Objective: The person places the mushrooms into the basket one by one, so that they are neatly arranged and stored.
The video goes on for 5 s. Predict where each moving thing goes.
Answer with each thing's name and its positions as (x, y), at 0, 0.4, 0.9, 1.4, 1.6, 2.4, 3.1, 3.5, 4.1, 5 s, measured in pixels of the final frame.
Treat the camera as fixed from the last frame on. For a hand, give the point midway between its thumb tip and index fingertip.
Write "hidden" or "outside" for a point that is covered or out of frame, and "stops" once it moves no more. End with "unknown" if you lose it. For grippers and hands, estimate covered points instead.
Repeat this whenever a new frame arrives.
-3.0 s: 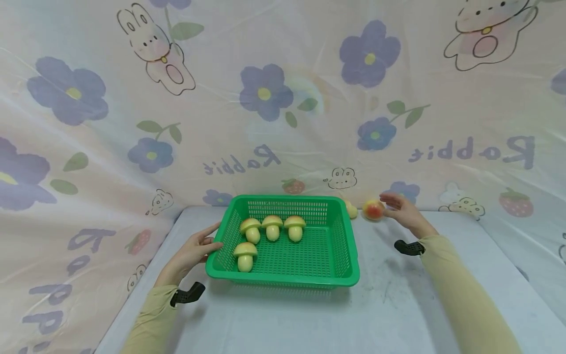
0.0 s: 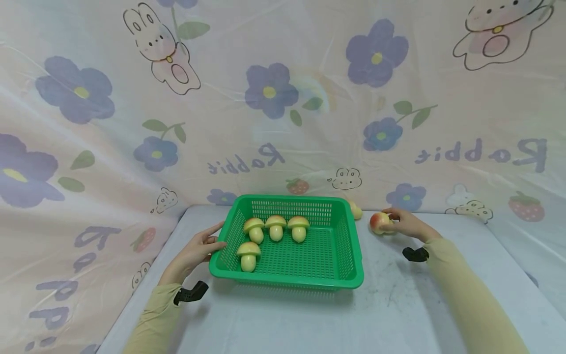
yellow toy mushroom with reddish cap: (381, 223) (383, 225) (385, 231) (386, 237) (388, 237) (386, 227) (378, 211) (368, 204) (341, 202) (309, 213)
right hand: (384, 221) (384, 222) (385, 228) (383, 230) (386, 229) (390, 219) (384, 202) (372, 195) (342, 192) (308, 206)

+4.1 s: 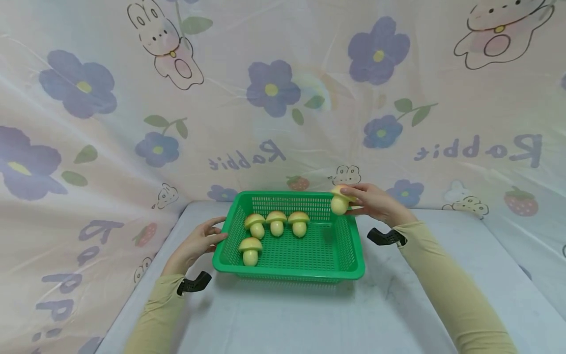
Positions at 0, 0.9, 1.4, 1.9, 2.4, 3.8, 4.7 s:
yellow toy mushroom with reddish cap: (341, 199) (310, 210) (295, 225) (283, 231) (280, 239) (276, 250) (276, 250)
right hand: (342, 189) (310, 203) (294, 216) (282, 224) (278, 236) (284, 242) (284, 225)

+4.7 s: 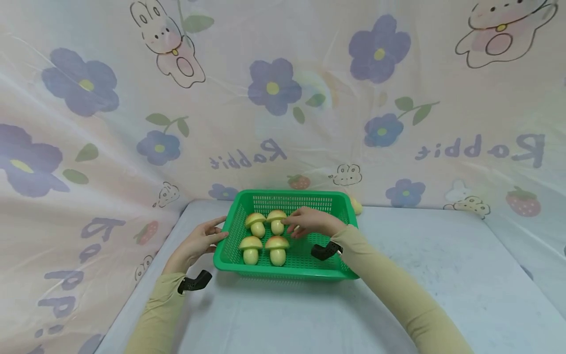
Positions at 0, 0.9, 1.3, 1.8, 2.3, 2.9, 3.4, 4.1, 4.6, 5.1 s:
right hand: (285, 224) (329, 204) (353, 205) (377, 212) (380, 218) (374, 214) (366, 206) (362, 200) (361, 205) (358, 206)

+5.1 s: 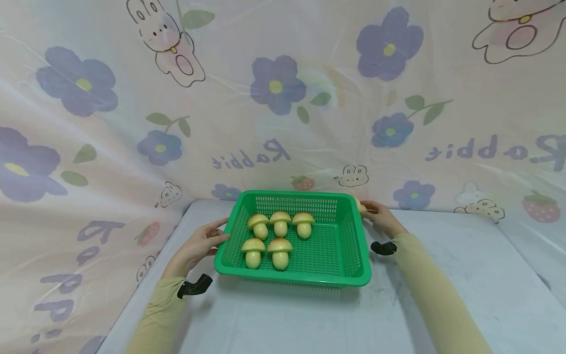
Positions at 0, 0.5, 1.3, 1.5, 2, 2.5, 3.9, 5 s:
yellow toy mushroom with reddish cap: (360, 207) (361, 209) (373, 217) (378, 221) (381, 228) (380, 229) (391, 235) (379, 215)
right hand: (364, 208) (364, 211) (381, 220) (387, 226) (393, 232) (386, 225) (394, 228) (382, 207)

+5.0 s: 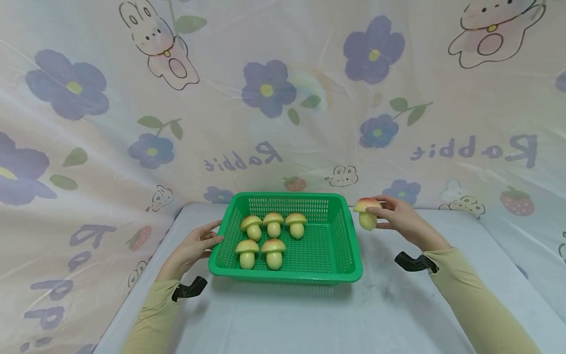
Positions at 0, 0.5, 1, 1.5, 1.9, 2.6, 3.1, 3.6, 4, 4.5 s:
yellow toy mushroom with reddish cap: (368, 212) (342, 212) (322, 218) (307, 224) (302, 230) (299, 242) (300, 250) (299, 254) (298, 254) (295, 255)
right hand: (371, 205) (343, 206) (322, 211) (305, 217) (299, 225) (299, 239) (303, 247) stops

